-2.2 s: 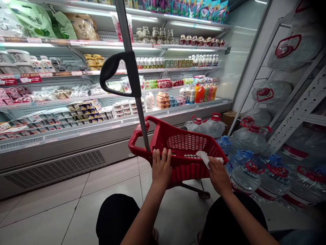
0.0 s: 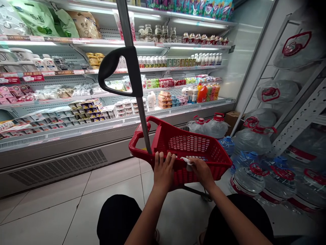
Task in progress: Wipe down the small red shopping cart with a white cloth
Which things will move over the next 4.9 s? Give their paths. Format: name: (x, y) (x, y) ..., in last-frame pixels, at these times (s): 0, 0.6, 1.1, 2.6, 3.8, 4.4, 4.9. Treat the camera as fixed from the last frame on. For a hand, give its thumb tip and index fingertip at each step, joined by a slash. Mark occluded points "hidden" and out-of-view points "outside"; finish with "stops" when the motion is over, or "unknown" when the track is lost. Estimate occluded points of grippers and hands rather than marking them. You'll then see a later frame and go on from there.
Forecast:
small red shopping cart: (182, 154) (182, 154) (182, 154) (179, 153) (173, 152) (174, 159) (177, 155)
white cloth: (187, 163) (179, 160) (179, 161) (183, 161) (201, 173) (188, 193) (168, 192)
left hand: (171, 167)/(175, 154) (173, 166)/(175, 154) (173, 166)/(175, 153) (178, 169)/(180, 153) (162, 159)/(161, 150) (167, 171)/(168, 160) (166, 170)/(166, 161)
right hand: (192, 164)/(189, 161) (181, 163)/(176, 153) (182, 162)/(175, 155) (189, 168)/(183, 157) (207, 177)/(197, 173) (193, 193)/(184, 189) (176, 188)/(166, 187)

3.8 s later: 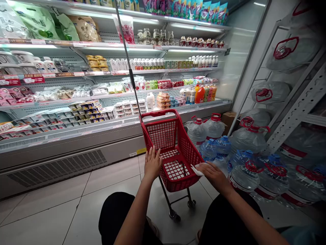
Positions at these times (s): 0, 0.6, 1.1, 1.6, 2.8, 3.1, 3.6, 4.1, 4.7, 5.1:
small red shopping cart: (171, 151) (172, 157) (174, 153) (183, 154) (182, 152) (181, 152) (180, 151) (173, 149) stops
white cloth: (197, 170) (185, 189) (166, 188) (188, 162) (196, 151) (209, 141) (179, 158) (175, 160) (181, 149) (175, 172)
left hand: (160, 157)/(160, 149) (165, 169)/(166, 158) (165, 167)/(164, 159) (177, 172)/(174, 166) (169, 170)/(169, 163) (170, 170)/(170, 162) (169, 169)/(169, 161) (176, 170)/(172, 155) (160, 175)/(159, 162) (170, 175)/(167, 161)
right hand: (203, 174)/(193, 170) (190, 188)/(181, 185) (173, 185)/(164, 183) (196, 165)/(185, 160) (206, 157)/(195, 149) (216, 149)/(207, 139) (190, 165)/(180, 157) (182, 167)/(173, 158) (188, 156)/(179, 150) (185, 183)/(173, 172)

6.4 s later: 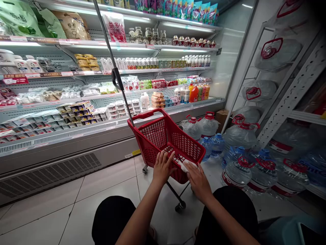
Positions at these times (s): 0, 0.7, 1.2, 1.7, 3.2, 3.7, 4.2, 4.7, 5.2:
small red shopping cart: (166, 146) (171, 149) (175, 151) (177, 151) (179, 153) (176, 152) (174, 150) (171, 150) (169, 150)
white cloth: (183, 165) (183, 157) (181, 156) hidden (169, 152) (192, 159) (177, 158) (184, 163) (174, 175)
left hand: (176, 167)/(174, 152) (168, 159)/(168, 148) (156, 149)/(156, 141) (165, 150)/(160, 139) (163, 156)/(163, 144) (162, 157)/(160, 144) (157, 152)/(156, 140) (170, 159)/(170, 147) (170, 160)/(168, 150)
right hand: (188, 173)/(184, 161) (190, 163)/(183, 153) (188, 160)/(181, 151) (152, 157)/(147, 145) (175, 158)/(169, 149) (198, 165)/(192, 156) (186, 164)/(177, 155) (194, 169)/(184, 159) (183, 182)/(174, 172)

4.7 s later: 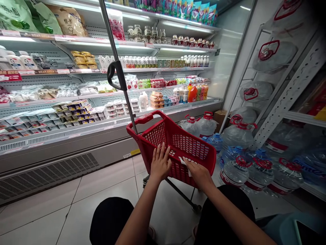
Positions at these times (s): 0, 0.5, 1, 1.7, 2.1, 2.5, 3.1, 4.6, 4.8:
small red shopping cart: (171, 150) (168, 150) (165, 152) (164, 155) (170, 154) (175, 154) (177, 155) (175, 153) (175, 154)
white cloth: (184, 163) (174, 175) (181, 175) (165, 189) (174, 167) (184, 157) (187, 157) (199, 141) (191, 149)
left hand: (169, 159)/(170, 147) (169, 160)/(167, 150) (150, 156)/(150, 148) (154, 173)/(158, 162) (161, 174)/(159, 160) (165, 179)/(163, 162) (159, 178)/(158, 162) (163, 178)/(161, 164) (165, 178)/(162, 164)
right hand: (193, 168)/(184, 159) (183, 182)/(173, 172) (190, 176)/(182, 175) (170, 186)/(165, 188) (182, 167)/(174, 164) (195, 157)/(185, 155) (197, 158)/(187, 155) (204, 145)/(198, 140) (195, 151)/(189, 147)

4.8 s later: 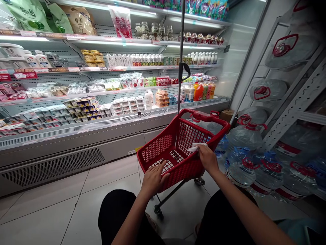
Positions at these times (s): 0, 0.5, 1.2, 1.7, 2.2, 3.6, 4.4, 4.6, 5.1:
small red shopping cart: (179, 151) (179, 150) (179, 149) (180, 149) (179, 149) (167, 145) (170, 144) (170, 145) (171, 150)
white cloth: (196, 147) (169, 167) (186, 152) (191, 151) (182, 156) (175, 167) (184, 165) (185, 166) (205, 166)
left hand: (169, 174)/(167, 160) (168, 172)/(166, 159) (170, 172)/(164, 156) (170, 172)/(164, 155) (171, 171)/(163, 154) (170, 171)/(166, 156) (181, 171)/(178, 155) (187, 172)/(184, 158) (155, 149)/(154, 145)
right hand: (200, 149)/(194, 145) (174, 170)/(166, 167) (193, 155)/(185, 152) (198, 152)/(192, 151) (187, 162)/(179, 157) (179, 173)/(173, 167) (189, 169)/(184, 164) (189, 172)/(184, 163) (207, 168)/(203, 162)

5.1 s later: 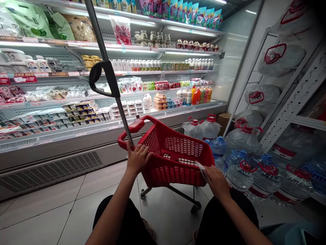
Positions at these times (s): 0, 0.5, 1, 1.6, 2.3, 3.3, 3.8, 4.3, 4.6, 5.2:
small red shopping cart: (169, 154) (176, 156) (178, 156) (179, 156) (178, 156) (178, 155) (178, 157) (176, 155) (175, 153) (168, 151)
white cloth: (202, 169) (171, 160) (200, 164) (170, 160) (183, 146) (205, 169) (165, 157) (208, 171) (209, 172) (189, 177)
left hand: (152, 152)/(152, 149) (162, 158)/(160, 148) (164, 158)/(163, 150) (165, 157)/(164, 147) (165, 156)/(164, 147) (164, 157)/(162, 147) (164, 157)/(163, 148) (158, 156)/(160, 147) (172, 160)/(173, 151) (167, 156)/(166, 148)
right hand: (205, 172)/(200, 166) (153, 162)/(149, 156) (204, 165)/(201, 162) (175, 166)/(169, 155) (186, 152)/(185, 150) (206, 168)/(200, 159) (170, 163)/(163, 153) (212, 170)/(201, 164) (212, 172)/(203, 164) (193, 176)/(185, 168)

